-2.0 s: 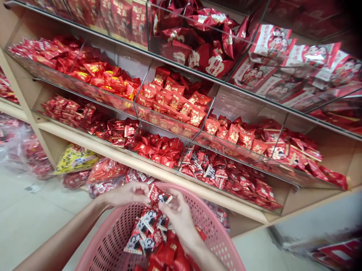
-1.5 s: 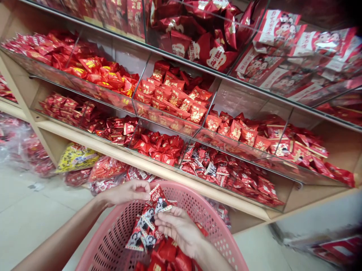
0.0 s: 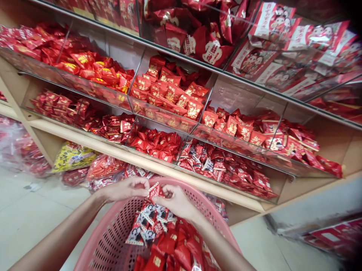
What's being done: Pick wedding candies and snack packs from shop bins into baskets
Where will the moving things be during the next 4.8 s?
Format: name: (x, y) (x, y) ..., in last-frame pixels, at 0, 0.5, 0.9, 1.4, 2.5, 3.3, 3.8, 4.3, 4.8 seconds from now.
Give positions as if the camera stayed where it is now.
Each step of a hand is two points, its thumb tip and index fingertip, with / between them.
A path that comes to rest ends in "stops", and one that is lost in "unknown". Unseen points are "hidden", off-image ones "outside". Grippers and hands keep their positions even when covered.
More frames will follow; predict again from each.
red candy packet with cartoon couple: (154, 196) (163, 211) (166, 218) (163, 213) (168, 214) hidden hidden hidden hidden
red candy packet with cartoon couple: hidden hidden hidden hidden (202, 159) (159, 191) (157, 196) (156, 202) (161, 201)
right hand: (154, 199)/(165, 202) (161, 207)/(160, 206) (164, 222)/(170, 219) (163, 218)/(170, 216) (206, 156)/(205, 163) (169, 189)/(169, 195) (166, 189)/(166, 194) (166, 194)/(165, 206) (171, 196)/(170, 206)

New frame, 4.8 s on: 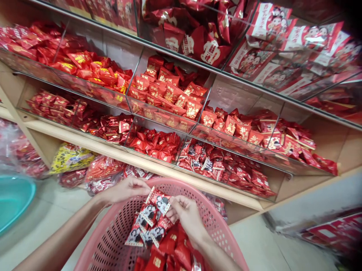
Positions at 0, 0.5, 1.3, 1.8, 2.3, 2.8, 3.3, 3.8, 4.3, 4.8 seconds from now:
red candy packet with cartoon couple: (160, 202) (177, 205) (167, 206) (167, 206) (167, 206) (167, 206) hidden hidden hidden hidden
red candy packet with cartoon couple: hidden hidden hidden hidden hidden (196, 161) (157, 205) (156, 200) (157, 197) (158, 186)
left hand: (150, 192)/(149, 197) (151, 191)/(151, 196) (151, 191)/(150, 196) (150, 192)/(150, 195) (150, 191)/(149, 194) (150, 191)/(149, 195) (149, 198)/(150, 198) (149, 200)/(140, 203) (149, 197)/(141, 205) (149, 196)/(146, 203)
right hand: (170, 196)/(170, 206) (189, 208)/(189, 214) (155, 228)/(161, 241) (173, 198)/(175, 211) (183, 155)/(185, 158) (196, 157)/(197, 163) (164, 203)/(171, 202) (160, 190)/(166, 191) (163, 186)/(169, 188) (166, 174)/(170, 178)

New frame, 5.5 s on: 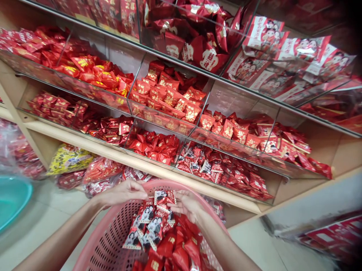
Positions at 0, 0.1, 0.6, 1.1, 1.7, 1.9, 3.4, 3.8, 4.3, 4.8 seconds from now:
red candy packet with cartoon couple: hidden hidden hidden hidden hidden (204, 161) (176, 210) (178, 213) stops
red candy packet with cartoon couple: hidden hidden hidden hidden hidden hidden hidden hidden (190, 152) (201, 159)
right hand: (172, 191)/(176, 194) (172, 192)/(175, 196) (182, 178)/(188, 191) (198, 152)/(192, 146) (204, 155)/(201, 154) (206, 162)/(202, 158) (184, 196)/(182, 198) (194, 158)/(192, 160) (188, 152)/(185, 154) (204, 161)/(203, 166)

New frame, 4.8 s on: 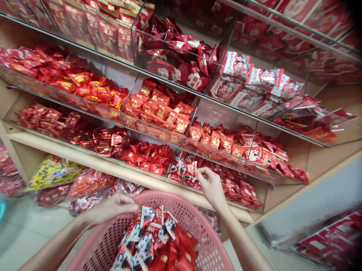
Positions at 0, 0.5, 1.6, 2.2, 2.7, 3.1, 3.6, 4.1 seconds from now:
red candy packet with cartoon couple: (192, 169) (152, 212) (147, 213) (150, 217) stops
left hand: (140, 208)/(132, 220) (138, 216)/(140, 215) (138, 215)/(135, 220) (138, 212)/(142, 210) (138, 209)/(142, 211) stops
right hand: (195, 171)/(194, 176) (160, 209)/(163, 216) (156, 197)/(156, 205) (174, 202)/(179, 210) (168, 206)/(165, 207) (171, 199)/(168, 203) (192, 170)/(189, 171) (182, 167)/(183, 172)

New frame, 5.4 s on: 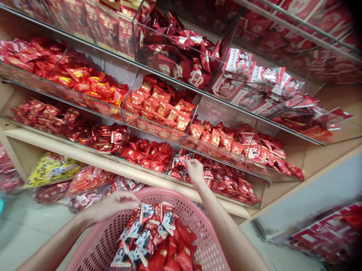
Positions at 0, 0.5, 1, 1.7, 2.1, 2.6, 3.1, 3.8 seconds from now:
red candy packet with cartoon couple: (183, 161) (176, 205) (167, 216) (164, 211) (164, 211) (164, 211) (164, 211) hidden
red candy packet with cartoon couple: hidden hidden hidden hidden hidden hidden (189, 170) (147, 200)
left hand: (138, 206)/(141, 207) (139, 206)/(142, 207) (140, 205)/(141, 207) (139, 205)/(141, 207) (140, 205)/(141, 207) (140, 204)/(141, 207) (139, 203)/(141, 207) (139, 211)/(133, 215)
right hand: (186, 159)/(186, 164) (184, 190)/(184, 194) (170, 198)/(173, 202) (183, 183)/(180, 183) (187, 180)/(184, 177) (187, 178)/(182, 175) (187, 166)/(186, 169) (156, 195)/(160, 201)

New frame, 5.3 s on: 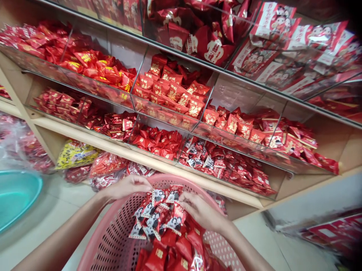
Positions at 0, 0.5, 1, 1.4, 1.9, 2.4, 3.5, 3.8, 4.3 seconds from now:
red candy packet with cartoon couple: hidden hidden hidden hidden (204, 163) (190, 171) (134, 230) (145, 207) (148, 200)
left hand: (150, 190)/(152, 192) (151, 189)/(152, 192) (152, 188)/(151, 192) (151, 187)/(150, 192) (152, 187)/(149, 193) (152, 188)/(151, 193) (151, 182)/(155, 188) stops
right hand: (181, 201)/(182, 208) (168, 179)/(166, 185) (167, 180)/(165, 182) (194, 164)/(193, 161) (204, 158)/(203, 161) (197, 182)/(191, 178) (142, 241)/(143, 245) (151, 214)/(149, 217) (146, 210)/(147, 213)

